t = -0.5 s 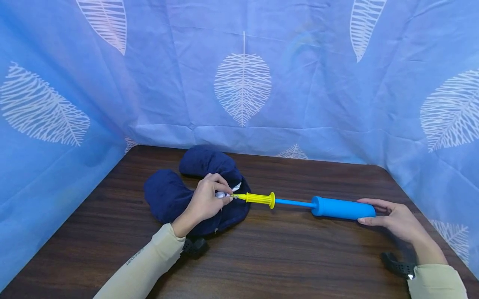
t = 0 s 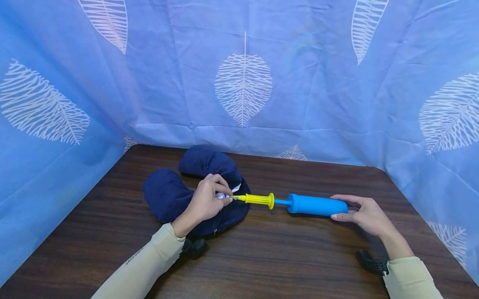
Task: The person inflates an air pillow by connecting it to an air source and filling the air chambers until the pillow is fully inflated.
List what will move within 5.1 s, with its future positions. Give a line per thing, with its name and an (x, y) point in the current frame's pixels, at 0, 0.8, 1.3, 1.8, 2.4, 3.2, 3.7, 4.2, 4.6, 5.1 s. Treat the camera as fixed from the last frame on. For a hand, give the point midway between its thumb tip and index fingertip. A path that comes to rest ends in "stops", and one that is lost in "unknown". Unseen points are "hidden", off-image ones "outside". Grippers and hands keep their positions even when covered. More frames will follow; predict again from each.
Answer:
navy U-shaped air pillow: (211, 196) (211, 196) (210, 195) (210, 196) (211, 196) (212, 196) (211, 195) (210, 194) (201, 195) (200, 196)
blue and yellow hand pump: (302, 204) (288, 205) (323, 209) (321, 209) (293, 205) (286, 206) (285, 201) (292, 203) (341, 202) (341, 203)
left hand: (238, 198) (238, 199) (237, 198) (237, 197) (239, 200) (238, 200) (238, 200) (233, 199) (227, 197) (227, 195)
right hand: (336, 206) (323, 207) (360, 209) (358, 209) (327, 205) (303, 204) (270, 200) (273, 201) (315, 197) (313, 193)

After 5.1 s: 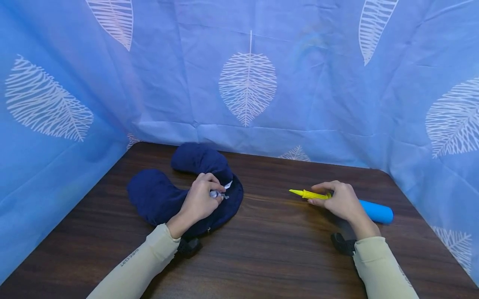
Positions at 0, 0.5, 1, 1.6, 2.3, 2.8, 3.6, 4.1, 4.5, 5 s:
left hand: (229, 194) (230, 189) (222, 178) (235, 193) (235, 195) (216, 214) (219, 214) (213, 222) (211, 221) (214, 225)
right hand: (316, 194) (278, 193) (233, 200) (230, 205) (238, 207) (217, 239) (217, 230) (221, 234) (226, 232) (237, 222)

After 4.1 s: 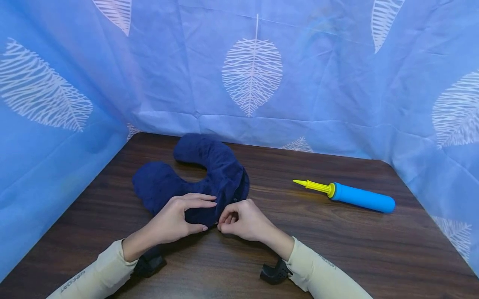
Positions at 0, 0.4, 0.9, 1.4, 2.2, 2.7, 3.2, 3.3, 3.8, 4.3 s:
left hand: (218, 215) (216, 215) (219, 218) (220, 223) (219, 227) (218, 230) (218, 233) (218, 234) (218, 214) (199, 195)
right hand: (226, 227) (231, 225) (242, 215) (240, 219) (257, 196) (264, 181) (264, 170) (263, 170) (259, 163) (238, 170)

